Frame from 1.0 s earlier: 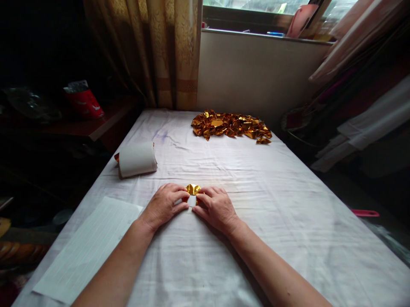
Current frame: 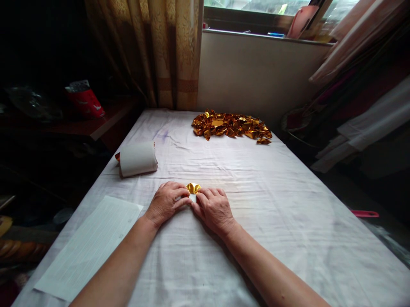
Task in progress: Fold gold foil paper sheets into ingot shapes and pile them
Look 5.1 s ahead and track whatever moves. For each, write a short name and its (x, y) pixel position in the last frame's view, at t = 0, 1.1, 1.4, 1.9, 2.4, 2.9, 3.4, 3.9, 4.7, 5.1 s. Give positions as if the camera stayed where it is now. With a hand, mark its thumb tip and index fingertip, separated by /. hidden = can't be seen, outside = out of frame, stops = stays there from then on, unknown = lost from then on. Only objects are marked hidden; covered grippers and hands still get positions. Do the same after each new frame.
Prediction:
left hand: (190, 200)/(189, 197) (187, 190)/(187, 191) (187, 190)/(186, 188) (185, 190)/(190, 185) (185, 192)/(192, 187) (189, 193)/(192, 188) (189, 192)/(192, 188) (198, 203)/(203, 190) (194, 197)/(197, 183) (189, 199)/(191, 186)
right hand: (192, 202)/(197, 201) (203, 192)/(202, 195) (204, 191)/(202, 190) (203, 192)/(198, 189) (202, 202)/(199, 189) (207, 203)/(207, 187) (197, 206)/(198, 188) unknown

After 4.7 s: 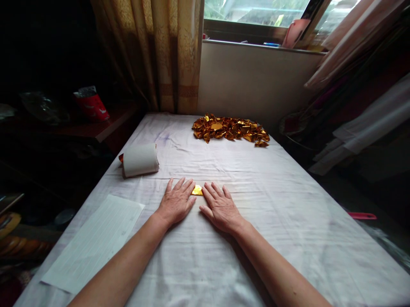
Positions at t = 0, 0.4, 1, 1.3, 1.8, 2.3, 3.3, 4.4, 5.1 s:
left hand: (194, 197)/(197, 184) (189, 199)/(191, 187) (187, 198)/(190, 186) (197, 205)/(202, 190) (190, 205)/(195, 190) (190, 205)/(194, 191) (185, 197)/(188, 191) (189, 191)/(188, 193) (196, 197)/(192, 195)
right hand: (200, 206)/(201, 188) (201, 204)/(205, 185) (200, 207)/(200, 189) (199, 207)/(200, 189) (200, 207)/(200, 188) (197, 205)/(198, 186) (196, 207)/(195, 188) (209, 191)/(206, 184) (204, 192)/(208, 191)

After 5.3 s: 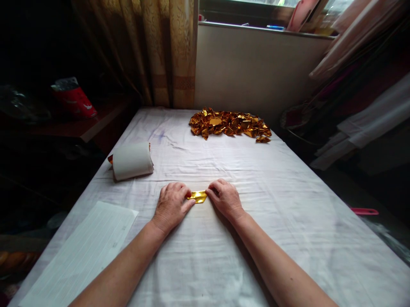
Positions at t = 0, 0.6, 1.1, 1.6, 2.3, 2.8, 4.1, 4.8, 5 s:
gold foil ingot piece: (199, 196) (195, 196) (194, 197) (196, 198) (194, 191) (193, 189) (193, 193) stops
left hand: (193, 200)/(190, 198) (195, 201)/(190, 197) (184, 198)/(184, 193) (185, 199)/(183, 198) (183, 191)/(184, 188) (184, 194)/(184, 189) (181, 192)/(181, 193) stops
right hand: (208, 189)/(209, 192) (201, 195)/(205, 195) (203, 196)/(205, 193) (205, 197)/(207, 195) (205, 193)/(206, 197) (205, 192)/(201, 191) (204, 191)/(201, 194) stops

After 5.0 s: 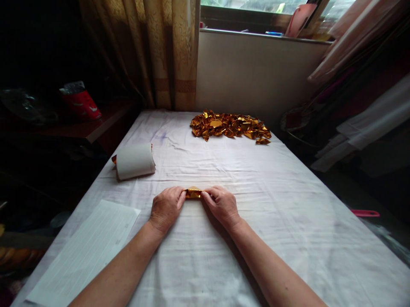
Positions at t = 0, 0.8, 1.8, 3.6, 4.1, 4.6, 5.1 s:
gold foil ingot piece: (193, 194) (192, 194) (194, 194) hidden (267, 146) stops
left hand: (183, 192)/(183, 194) (182, 191)/(183, 194) (184, 191)/(184, 192) (175, 185)/(175, 184) stops

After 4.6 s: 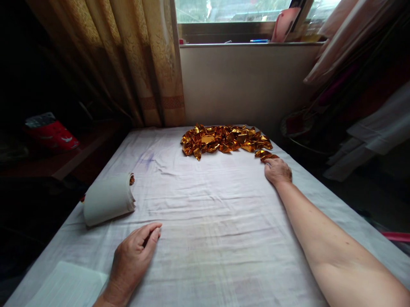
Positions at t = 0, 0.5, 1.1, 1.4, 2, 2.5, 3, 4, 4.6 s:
white-backed gold foil sheet: hidden hidden hidden hidden hidden (155, 218) (174, 227) (174, 218) (176, 217)
left hand: (157, 230)/(159, 227) (156, 230)/(160, 226) (150, 228)/(156, 222) (126, 211)/(108, 194) (117, 212)/(110, 196) (152, 228)/(152, 214) (169, 233)/(172, 218) (185, 242)/(173, 206) (175, 233)/(178, 218)
right hand: (266, 165)/(263, 161) (266, 168)/(265, 164) (244, 191)/(242, 187) (241, 200)/(237, 196) (239, 205)/(235, 201) (239, 210)/(234, 201) (212, 233)/(199, 221) (196, 238)/(190, 227) (199, 236)/(190, 225)

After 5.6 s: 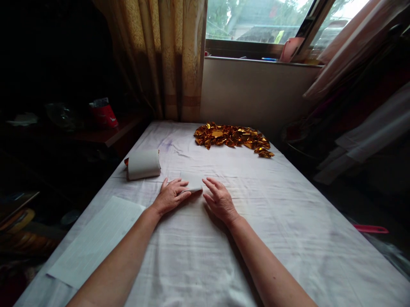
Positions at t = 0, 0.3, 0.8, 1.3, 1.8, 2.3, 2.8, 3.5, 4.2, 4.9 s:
white-backed gold foil sheet: (192, 183) (192, 186) (193, 184) (213, 167) (202, 179) (209, 181) (208, 183) (197, 198) (198, 188) (198, 192)
white-backed gold foil sheet: hidden hidden (192, 191) (181, 182) (153, 193) (153, 181) stops
left hand: (189, 192)/(192, 192) (190, 196)/(191, 192) (182, 188)/(183, 185) (166, 184)/(173, 179) (126, 193)/(140, 186) (161, 193)/(167, 185) (197, 190)/(192, 179) (191, 198)/(193, 194) (192, 182)/(192, 180) (192, 185)/(192, 185)
right hand: (206, 193)/(202, 181) (203, 192)/(198, 192) (205, 187)/(205, 193) (235, 176)/(231, 178) (221, 186)/(218, 183) (225, 185)/(223, 182) (224, 186)/(222, 183) (213, 212)/(207, 213) (208, 183)/(207, 184) (209, 189)/(207, 186)

